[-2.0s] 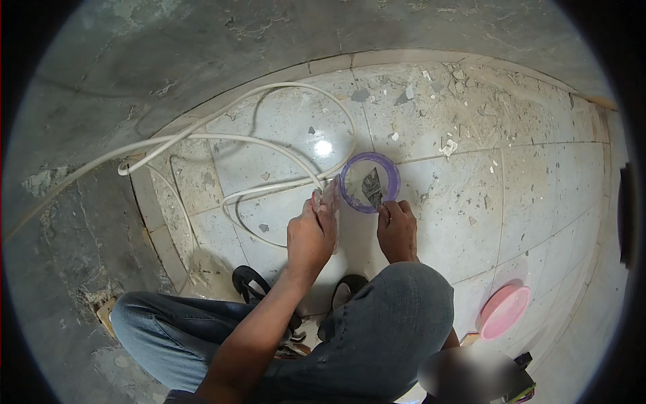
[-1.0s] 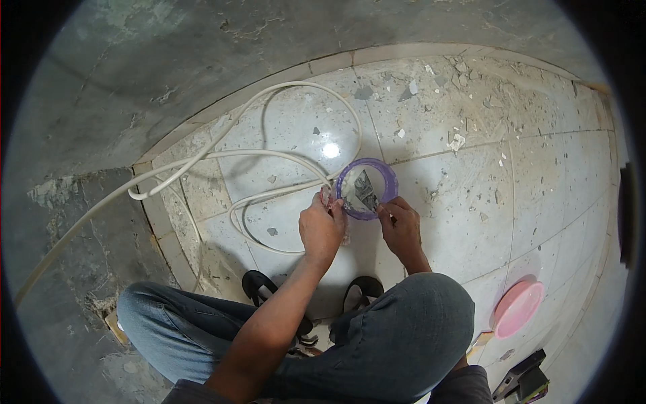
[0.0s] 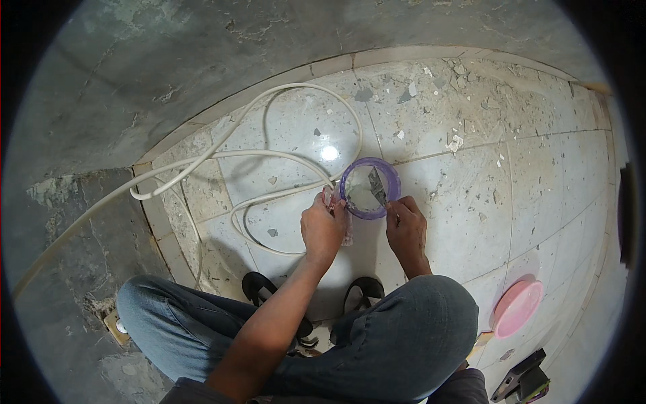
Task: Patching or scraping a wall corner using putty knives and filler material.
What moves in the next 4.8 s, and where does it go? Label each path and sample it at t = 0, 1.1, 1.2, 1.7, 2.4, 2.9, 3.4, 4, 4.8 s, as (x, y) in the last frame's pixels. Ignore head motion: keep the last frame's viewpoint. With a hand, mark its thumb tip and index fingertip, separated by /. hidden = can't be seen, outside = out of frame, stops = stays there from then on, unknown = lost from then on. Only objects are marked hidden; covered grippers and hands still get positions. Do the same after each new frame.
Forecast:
metal putty knife with wooden handle: (380, 193) (407, 206) (420, 198) (474, 226) (570, 336) (248, 330) (154, 364) hidden hidden
wide red plastic scraper: (341, 214) (330, 218) (324, 221) (294, 215) (60, 205) (71, 240) (76, 272) (66, 271) hidden
left hand: (341, 202)/(330, 203) (328, 206)/(318, 197) (318, 206)/(310, 202) (237, 159)/(265, 151) (34, 187)/(54, 161) (75, 282)/(88, 237) (117, 301)/(67, 292) (62, 277)/(64, 267) (21, 272)/(18, 256)
right hand: (389, 208)/(390, 207) (419, 215)/(411, 227) (432, 209)/(420, 220) (476, 259)/(475, 231) (537, 394)/(507, 373) (305, 384)/(285, 350) outside/(217, 402) unknown

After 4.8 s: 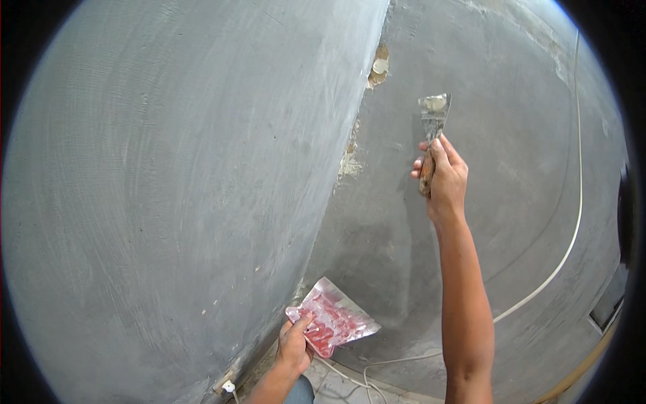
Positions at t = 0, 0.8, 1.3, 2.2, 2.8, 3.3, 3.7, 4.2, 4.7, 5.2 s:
metal putty knife with wooden handle: (432, 131) (398, 87) (414, 85) (386, 91) (434, 128) (402, 285) (384, 312) (390, 315) (387, 341) (392, 322)
wide red plastic scraper: (331, 318) (331, 327) (341, 316) (357, 292) (357, 296) (364, 305) (351, 318) (338, 318) (345, 303) (356, 296)
left hand: (308, 316)/(313, 310) (311, 323)/(313, 320) (321, 313)/(324, 310) (336, 290)/(339, 286) (335, 293)/(338, 290) (337, 293)/(346, 292) (332, 303)/(338, 302) (319, 305)/(325, 303) (330, 304)/(332, 297) (346, 307)/(345, 306)
right hand: (435, 143)/(427, 132) (422, 104)/(404, 86) (447, 98)/(424, 86) (406, 89)/(393, 85) (453, 140)/(446, 133) (412, 306)/(401, 285) (405, 324)/(388, 307) (410, 326)/(395, 312) (399, 345)/(385, 343) (411, 331)/(391, 331)

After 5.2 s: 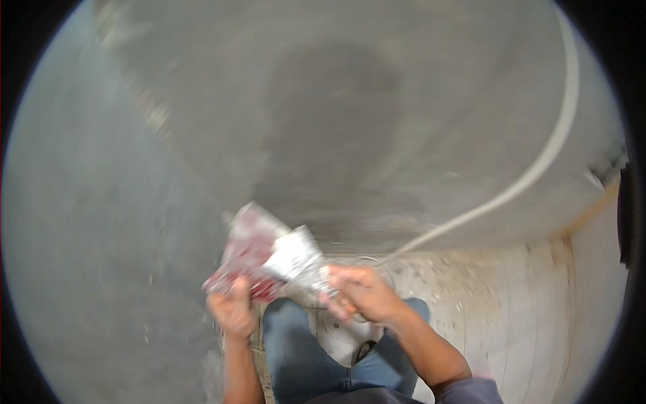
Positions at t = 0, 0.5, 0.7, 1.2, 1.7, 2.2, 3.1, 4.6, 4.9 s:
metal putty knife with wooden handle: (308, 269) (338, 282) (342, 291) (338, 285) (344, 289) (328, 274) (335, 272) (328, 270) (327, 269)
wide red plastic scraper: (250, 255) (257, 248) (257, 245) (268, 239) (280, 242) (283, 217) (321, 225) (318, 220) (316, 221)
left hand: (239, 280)/(242, 274) (227, 270)/(231, 255) (224, 266)/(231, 250) (229, 259)/(240, 245) (247, 259)/(259, 242) (246, 222)/(264, 221) (298, 216)/(305, 221) (294, 216)/(302, 216) (294, 215)/(302, 217)
right hand: (331, 280)/(313, 276) (367, 297)/(339, 273) (371, 313)/(347, 280) (367, 313)/(339, 285) (368, 317)/(346, 291) (341, 305)/(331, 277) (333, 291)/(334, 273) (328, 289)/(327, 271) (327, 289)/(326, 271)

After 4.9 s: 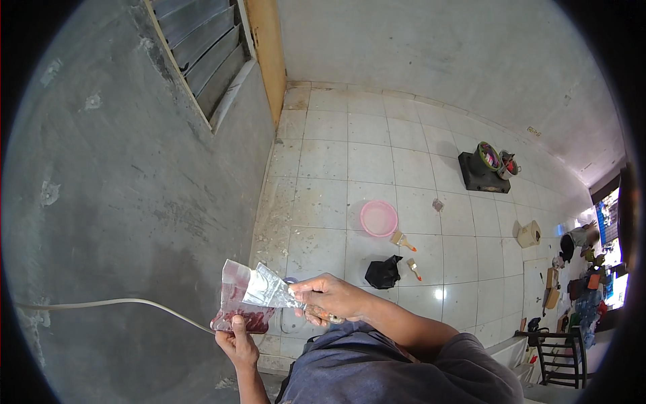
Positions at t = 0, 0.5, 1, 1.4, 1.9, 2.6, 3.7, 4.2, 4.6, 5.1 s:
metal putty knife with wooden handle: (281, 295) (279, 298) (280, 300) (279, 302) (283, 299) (285, 297) (212, 365) (217, 328) (199, 364) (201, 350)
wide red plastic scraper: (240, 300) (239, 307) (239, 310) (239, 312) (248, 314) (294, 333) (280, 341) (269, 339) stops
left hand: (235, 318)/(236, 312) (235, 324)/(239, 317) (235, 328)/(238, 320) (235, 330)/(239, 321) (248, 332)/(247, 320) (297, 344)/(283, 336) (286, 366)/(277, 366) (273, 366)/(262, 364) stops
right hand: (297, 296)/(282, 296) (296, 299)/(282, 302) (295, 300)/(283, 305) (294, 302)/(283, 306) (304, 296)/(295, 303) (301, 278)/(297, 298) (248, 318)/(212, 362) (258, 297)/(212, 319) (244, 324)/(198, 361) (246, 317)/(201, 343)

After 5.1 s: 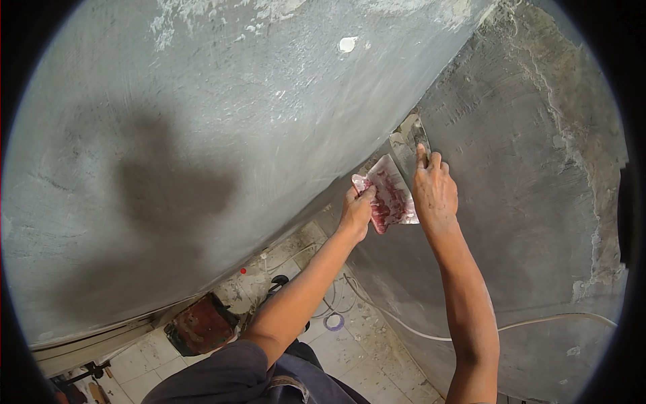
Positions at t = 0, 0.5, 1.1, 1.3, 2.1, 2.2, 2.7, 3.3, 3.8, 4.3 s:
metal putty knife with wooden handle: (422, 144) (415, 143) (422, 157) (417, 151) (414, 169) (402, 164) (404, 154) (416, 186) (442, 286) (410, 308)
wide red plastic scraper: (387, 196) (386, 196) (388, 196) (386, 196) (377, 205) (372, 210) (371, 216) (360, 220) (383, 276) (377, 299)
left hand: (373, 187)/(375, 184) (373, 187)/(374, 184) (372, 188)/(374, 184) (373, 188)/(376, 185) (362, 198)/(365, 194) (359, 203)/(363, 200) (357, 208)/(359, 205) (346, 214)/(349, 211) (367, 256)/(374, 258) (369, 273)/(378, 271)
right hand: (426, 176)/(424, 146) (422, 175)/(418, 146) (428, 189)/(424, 159) (423, 183)/(420, 155) (417, 200)/(414, 171) (407, 195)/(405, 166) (403, 183)/(403, 161) (421, 214)/(419, 190) (450, 299)/(428, 297) (417, 326)/(419, 308)

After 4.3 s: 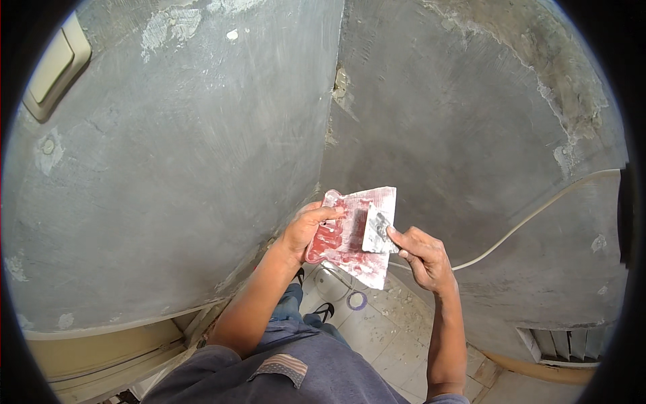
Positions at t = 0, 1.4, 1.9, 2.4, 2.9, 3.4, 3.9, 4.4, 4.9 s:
metal putty knife with wooden handle: (386, 233) (367, 244) (364, 226) (357, 171) (348, 151) (341, 144) (339, 136) (340, 142) (335, 138)
wide red plastic scraper: (354, 234) (335, 214) (316, 221) (319, 240) (334, 242) (343, 242) stops
left hand: (338, 210)/(348, 208) (320, 228)/(325, 217) (307, 233)/(315, 221) (306, 241)/(309, 241) (323, 240)/(326, 239) (335, 237)/(338, 236) stops
right hand: (402, 253)/(393, 230) (380, 243)/(367, 241) (376, 226)/(364, 227) (368, 170)/(355, 170) (351, 160)/(348, 150) (356, 155)/(344, 144) (357, 152)/(343, 138) (357, 160)/(345, 142) (350, 152)/(339, 137)

